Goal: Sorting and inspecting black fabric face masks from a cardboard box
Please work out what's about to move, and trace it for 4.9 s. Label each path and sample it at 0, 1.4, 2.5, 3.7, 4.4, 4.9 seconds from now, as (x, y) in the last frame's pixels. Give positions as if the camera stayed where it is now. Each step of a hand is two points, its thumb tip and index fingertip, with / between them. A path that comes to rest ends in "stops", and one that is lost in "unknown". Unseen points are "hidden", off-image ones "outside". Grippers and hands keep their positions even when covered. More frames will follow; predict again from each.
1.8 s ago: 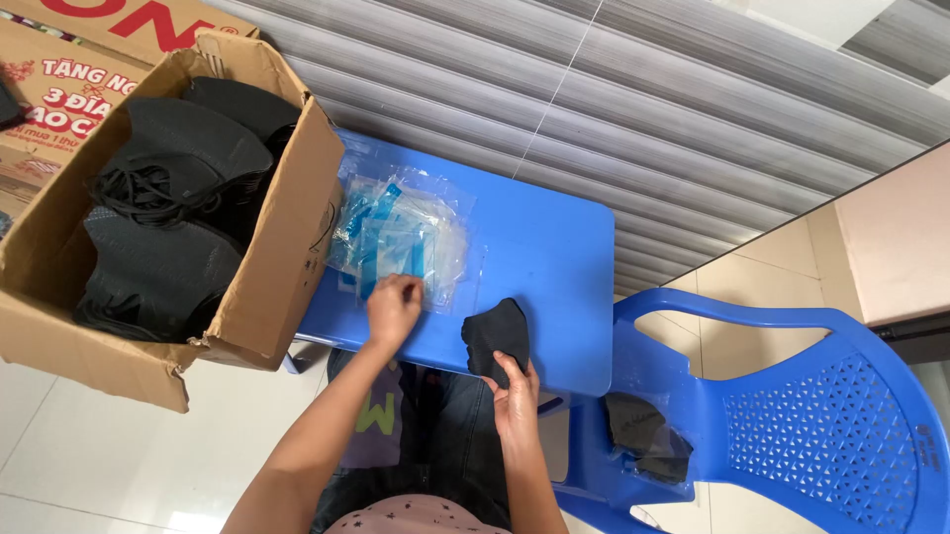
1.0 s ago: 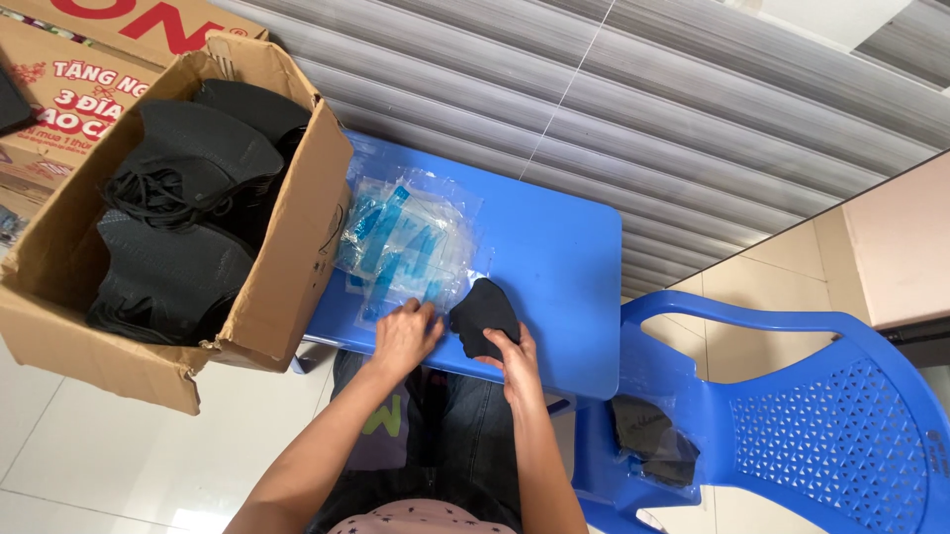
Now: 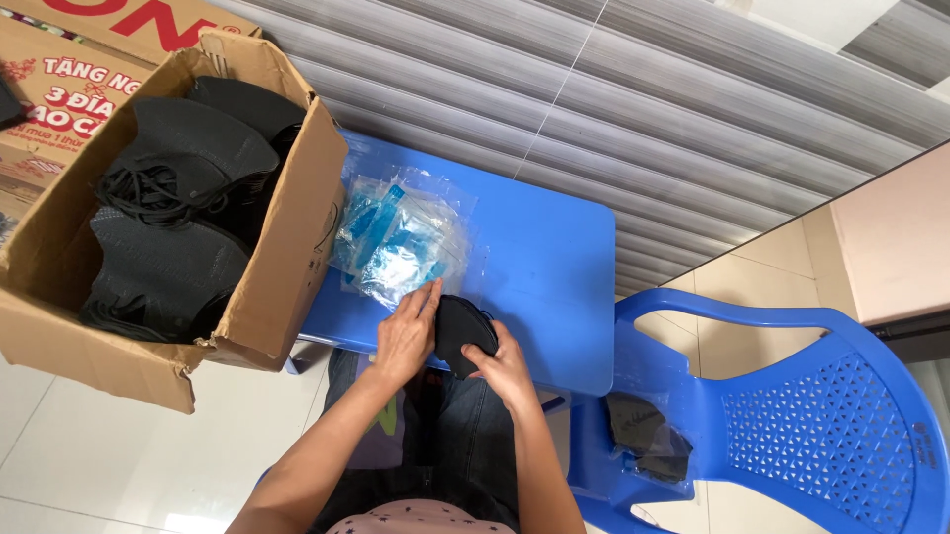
folded stack of black face masks: (463, 334) (482, 323) (481, 319) (499, 325) (666, 402) (669, 405)
clear plastic bag with blue stripe: (416, 274) (460, 296) (471, 311) (497, 319) (682, 408) (674, 403)
left hand: (426, 321)/(441, 280) (451, 334)/(390, 277) (399, 303)/(422, 281) (472, 329)/(477, 301) (446, 319)/(449, 301) (440, 316)/(447, 299)
right hand: (456, 346)/(488, 322) (483, 322)/(494, 315) (490, 334)/(497, 326) (492, 347)/(529, 303) (668, 403)/(676, 420) (684, 407)/(695, 428)

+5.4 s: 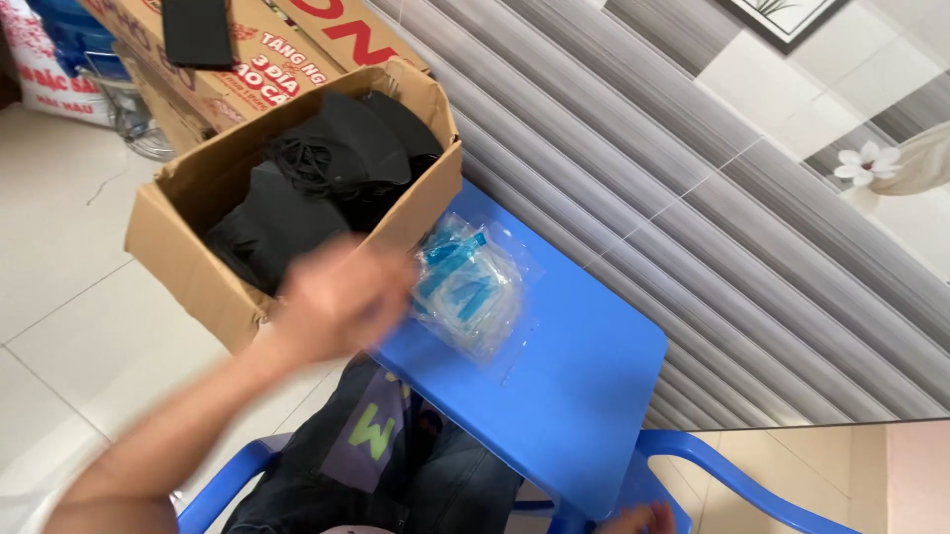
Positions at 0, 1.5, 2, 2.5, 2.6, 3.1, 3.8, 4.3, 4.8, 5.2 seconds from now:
stack of black face masks with ear loops: (341, 145) (495, 294) (502, 380) (507, 380) (505, 382) (515, 372) (463, 374) (435, 379) (424, 385) (423, 388)
black face mask: hidden hidden hidden hidden hidden hidden hidden (467, 398) (519, 403) (516, 409)
left hand: (396, 280)/(412, 281) (478, 295)/(479, 277) (498, 393)/(521, 365) (500, 392)/(541, 360) (496, 393)/(536, 363) (495, 422)/(492, 405) (467, 396)/(459, 381) (454, 408)/(448, 387) (425, 414)/(421, 396) (426, 417)/(423, 394)
right hand: (657, 502)/(674, 496) (499, 405)/(557, 376) (498, 395)/(530, 378) (503, 399)/(530, 379) (502, 401)/(528, 380) (515, 391)/(537, 383) (483, 418)/(514, 396) (481, 423)/(486, 412) (534, 424)/(548, 422) (494, 426)/(514, 404)

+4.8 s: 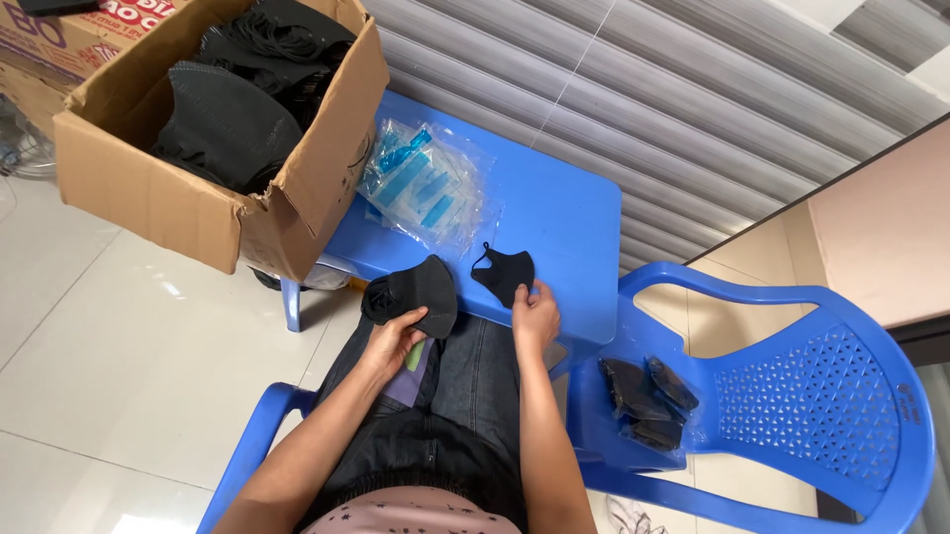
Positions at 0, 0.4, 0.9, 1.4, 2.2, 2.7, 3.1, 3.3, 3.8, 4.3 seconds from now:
black face mask: hidden hidden hidden hidden (460, 276) (500, 272) (499, 270) stops
right hand: (524, 287)/(535, 285) (489, 290)/(500, 269) (491, 290)/(498, 268) (448, 314)/(464, 286) (487, 292)/(495, 288) (516, 289)/(531, 283) (501, 294)/(514, 284) (499, 291)/(512, 279) (483, 298)/(486, 282) (446, 303)/(455, 278)

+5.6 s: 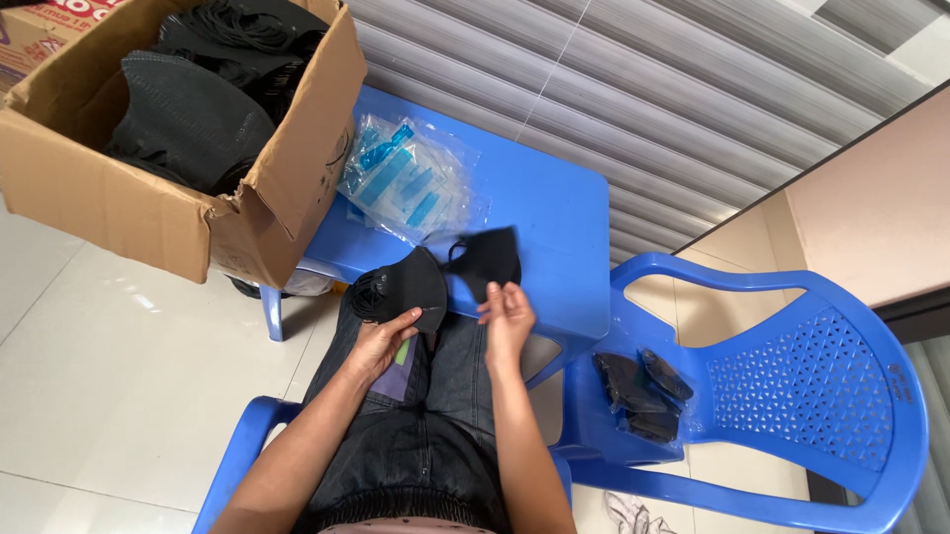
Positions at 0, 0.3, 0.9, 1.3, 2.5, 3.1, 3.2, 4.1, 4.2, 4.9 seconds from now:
black face mask: hidden hidden hidden hidden hidden (408, 291) (410, 292) (491, 271) stops
right hand: (493, 286)/(496, 287) (507, 286)/(520, 282) (503, 290)/(518, 277) (507, 295)/(524, 277) (439, 288)/(436, 272) (428, 318)/(427, 307) (434, 316)/(435, 306) (500, 289)/(519, 282) (500, 289)/(521, 280) (488, 294)/(495, 282)

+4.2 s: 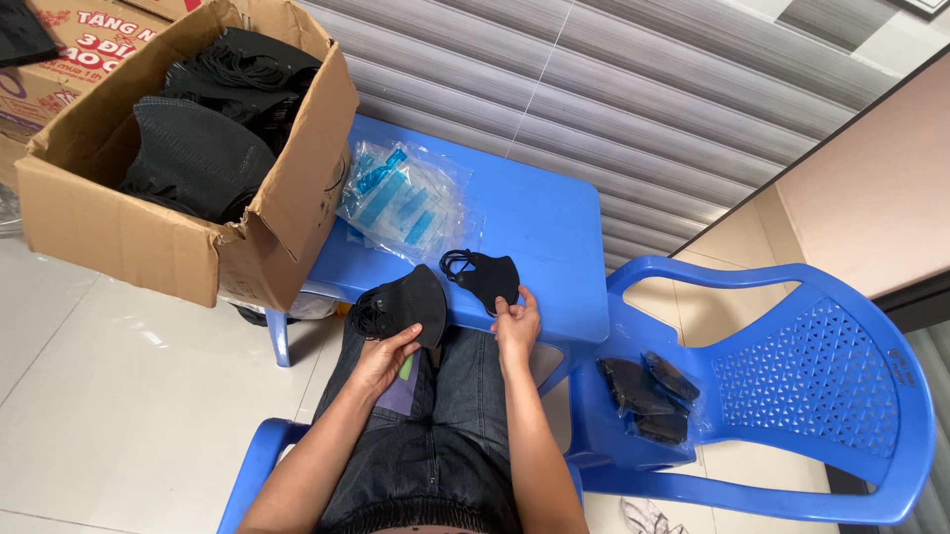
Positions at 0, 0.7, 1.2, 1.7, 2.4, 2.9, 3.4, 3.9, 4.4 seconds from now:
black face mask: hidden hidden hidden hidden (410, 307) (487, 273) (490, 280) stops
right hand: (500, 299)/(519, 289) (488, 304)/(494, 292) (438, 326)/(457, 295) (442, 303)/(439, 284) (433, 327)/(430, 319) (496, 288)/(504, 285) (500, 296)/(518, 285) (500, 298)/(512, 282) (432, 324)/(449, 297)

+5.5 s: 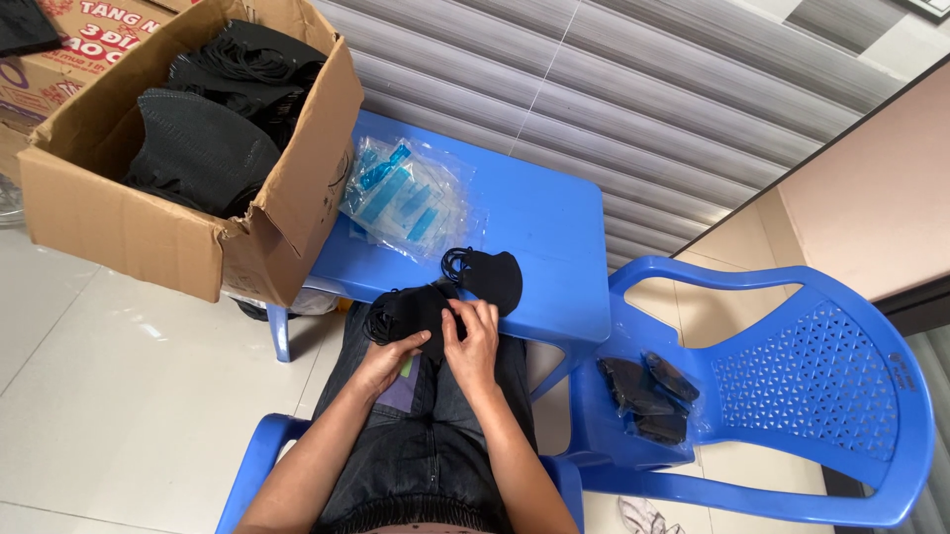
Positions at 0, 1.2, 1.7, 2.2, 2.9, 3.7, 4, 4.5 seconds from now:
black face mask: hidden hidden hidden hidden hidden (413, 308) (406, 307) (484, 262)
right hand: (446, 311)/(447, 303) (504, 294)/(520, 284) (501, 297)/(508, 285) (454, 308)/(467, 291) (439, 315)/(459, 281) (438, 321)/(437, 310) (435, 326)/(433, 317) (495, 290)/(498, 286)

